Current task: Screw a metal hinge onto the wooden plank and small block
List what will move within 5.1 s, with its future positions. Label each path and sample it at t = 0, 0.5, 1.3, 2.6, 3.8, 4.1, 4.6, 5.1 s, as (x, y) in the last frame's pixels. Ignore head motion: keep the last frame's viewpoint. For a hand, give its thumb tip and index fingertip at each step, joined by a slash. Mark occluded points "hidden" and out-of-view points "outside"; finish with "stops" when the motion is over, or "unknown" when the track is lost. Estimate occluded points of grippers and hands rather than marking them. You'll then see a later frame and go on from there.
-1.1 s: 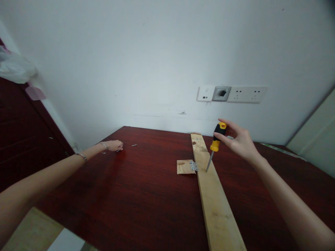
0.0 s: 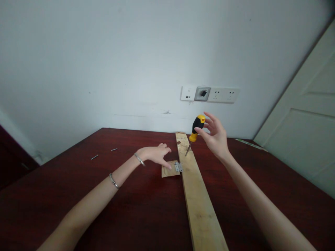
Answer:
yellow and black screwdriver: (194, 136) (184, 137) (183, 138) (184, 140) (188, 139) stops
left hand: (170, 168)/(170, 152) (176, 181)/(175, 162) (174, 180)/(175, 163) (175, 176)/(177, 161) stops
right hand: (196, 129)/(203, 112) (186, 131)/(190, 116) (184, 133)/(188, 117) (184, 135)/(183, 120) (189, 132)/(190, 113) (186, 132)/(186, 117) (187, 134)/(184, 116) (186, 134)/(185, 119)

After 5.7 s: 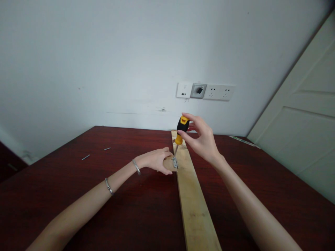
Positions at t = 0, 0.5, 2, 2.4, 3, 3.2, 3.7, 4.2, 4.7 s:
yellow and black screwdriver: (179, 139) (183, 136) (186, 161) stops
left hand: (171, 175)/(173, 160) (171, 176)/(172, 161) (167, 171)/(171, 153) (167, 173)/(172, 155) (168, 175)/(174, 151) (168, 174)/(174, 150) (173, 156)/(174, 154) (172, 155)/(172, 156) (172, 154)/(171, 155)
right hand: (181, 131)/(181, 115) (186, 128)/(189, 110) (180, 149)/(182, 146) (178, 147)/(179, 151) (173, 154)/(179, 159) (173, 153)/(179, 158) (174, 152)/(180, 156) (173, 153)/(180, 156) (171, 151)/(180, 155)

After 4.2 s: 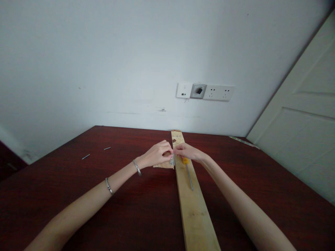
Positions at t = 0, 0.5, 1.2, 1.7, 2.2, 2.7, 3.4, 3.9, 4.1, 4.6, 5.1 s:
small wooden block: (164, 164) (164, 163) (164, 162) (164, 162) (166, 161) (165, 159) (166, 158) (165, 160) (165, 158) (166, 158) (167, 156)
metal hinge: (172, 160) (172, 159) (171, 159) (171, 158) (171, 157) (171, 156) (171, 155) (170, 157) (169, 156) stops
left hand: (172, 155)/(172, 156) (171, 154)/(171, 155) (171, 154)/(171, 154) (171, 153)/(172, 153) (171, 152)/(175, 150) (172, 151)/(171, 142) (171, 152)/(174, 142) (170, 152)/(173, 141) (170, 150)/(171, 139) (170, 149)/(169, 140) (171, 147)/(170, 138)
right hand: (173, 152)/(179, 156) (170, 150)/(180, 154) (171, 151)/(178, 155) (172, 151)/(177, 154) (170, 149)/(176, 155) (170, 149)/(177, 154) (171, 148)/(175, 153) (170, 148)/(174, 154) (170, 146)/(173, 153) stops

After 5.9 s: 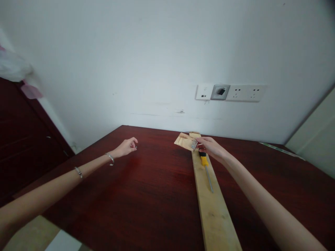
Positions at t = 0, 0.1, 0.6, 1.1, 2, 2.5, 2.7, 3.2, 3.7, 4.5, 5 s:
yellow and black screwdriver: (205, 162) (205, 162) (205, 162) (205, 162) (205, 162) (205, 162) (207, 162) (211, 146) (213, 129) (206, 134) (205, 135)
small wooden block: (184, 142) (183, 142) (182, 144) (182, 147) (184, 150) (184, 150) (184, 150) (184, 150) (184, 151) stops
metal hinge: (194, 145) (194, 147) (193, 151) (194, 153) (195, 154) (193, 153) (193, 152) (193, 151) (196, 154) (197, 158) (197, 157)
silver screw: (136, 148) (130, 151) (119, 157) stops
left hand: (137, 149)/(136, 145) (130, 152)/(130, 148) (120, 158)/(119, 155) (128, 154)/(130, 145) (189, 148)/(186, 146) (187, 148)/(185, 146) (187, 148)/(184, 145) (186, 148)/(184, 147) (188, 149)/(186, 149) (190, 151)/(188, 151) (190, 151)/(188, 151)
right hand: (194, 139)/(194, 143) (193, 139)/(194, 143) (190, 141)/(193, 146) (190, 144)/(193, 148) (194, 142)/(194, 148) (200, 154)/(201, 149) (201, 154)/(201, 148) (207, 139)/(209, 131) (217, 125)/(228, 108) (208, 129)/(216, 113) (207, 131)/(215, 114)

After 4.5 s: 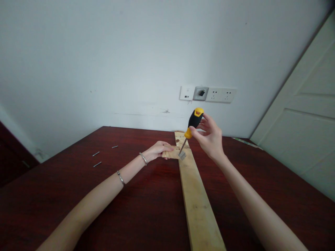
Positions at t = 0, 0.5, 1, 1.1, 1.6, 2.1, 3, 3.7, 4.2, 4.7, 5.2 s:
yellow and black screwdriver: (189, 132) (188, 133) (186, 135) (186, 135) (187, 138) (184, 132) (179, 127) (180, 127) (179, 127) (182, 125) (188, 123)
metal hinge: (182, 156) (182, 155) (182, 155) (182, 155) (183, 158) (180, 153) (175, 150) (176, 150) (176, 150) (176, 148) (177, 153)
right hand: (190, 128)/(197, 113) (189, 129)/(197, 114) (187, 131)/(194, 115) (187, 131)/(194, 114) (187, 130)/(192, 114) (185, 121)/(186, 109) (181, 118)/(181, 107) (182, 119)/(184, 106) (182, 118)/(182, 106) (182, 117)/(187, 103) (190, 113)/(197, 99)

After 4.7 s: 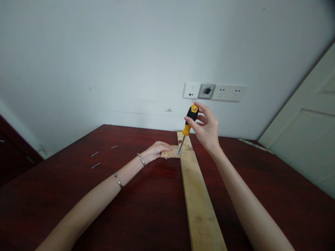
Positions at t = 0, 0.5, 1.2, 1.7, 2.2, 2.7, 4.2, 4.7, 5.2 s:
yellow and black screwdriver: (187, 129) (193, 127) (190, 160) (189, 161) (191, 163) stops
small wooden block: (170, 152) (170, 155) (168, 150) (169, 150) (169, 152) (170, 152) (128, 152) (128, 153) (129, 156)
left hand: (174, 149)/(172, 150) (174, 152)/(173, 152) (171, 147)/(169, 147) (172, 148)/(170, 148) (172, 149)/(171, 149) (173, 149)/(172, 148) (133, 149)/(130, 148) (132, 151)/(130, 150) (142, 151)/(142, 148)
right hand: (187, 119)/(192, 103) (195, 115)/(204, 98) (183, 151)/(185, 144) (181, 153)/(186, 145) (182, 140)/(183, 139) (180, 152)/(181, 154) (176, 144)/(176, 147) stops

